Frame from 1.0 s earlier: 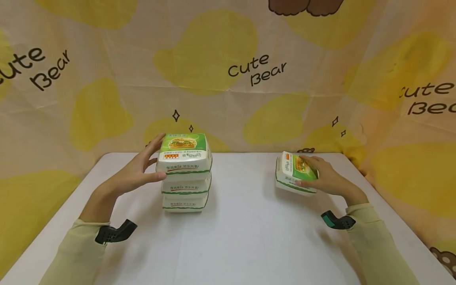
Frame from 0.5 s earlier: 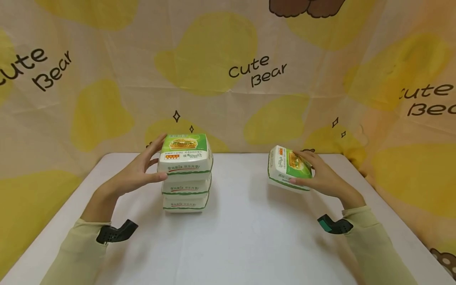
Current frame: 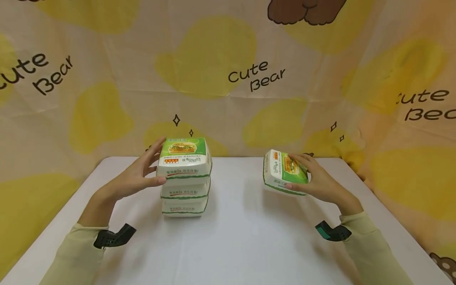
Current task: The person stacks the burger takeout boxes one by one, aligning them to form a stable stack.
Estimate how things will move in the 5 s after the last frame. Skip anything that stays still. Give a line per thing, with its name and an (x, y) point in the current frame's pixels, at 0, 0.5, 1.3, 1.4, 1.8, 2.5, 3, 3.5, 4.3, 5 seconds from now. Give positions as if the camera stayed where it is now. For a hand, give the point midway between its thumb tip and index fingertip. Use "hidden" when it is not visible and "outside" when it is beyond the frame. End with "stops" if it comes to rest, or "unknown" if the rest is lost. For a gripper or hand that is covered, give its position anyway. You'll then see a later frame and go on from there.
green and white burger box: (286, 172) (280, 165) (259, 152) (258, 151) (251, 146) (243, 141) (237, 140) (224, 138) (200, 141) (195, 139)
right hand: (285, 170) (280, 163) (259, 150) (258, 149) (251, 144) (243, 138) (237, 136) (223, 132) (204, 134) (201, 134)

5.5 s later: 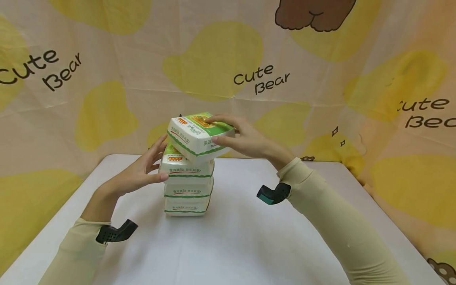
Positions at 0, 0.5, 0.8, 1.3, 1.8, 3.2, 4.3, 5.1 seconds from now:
green and white burger box: (200, 137) (193, 135) (187, 135) (187, 137) (188, 138) (191, 138) stops
left hand: (166, 154) (164, 153) (166, 155) (170, 162) (170, 162) (168, 159) (163, 154) (157, 149)
right hand: (206, 131) (195, 134) (191, 134) (193, 137) (194, 135) (196, 134) (202, 127) (215, 133)

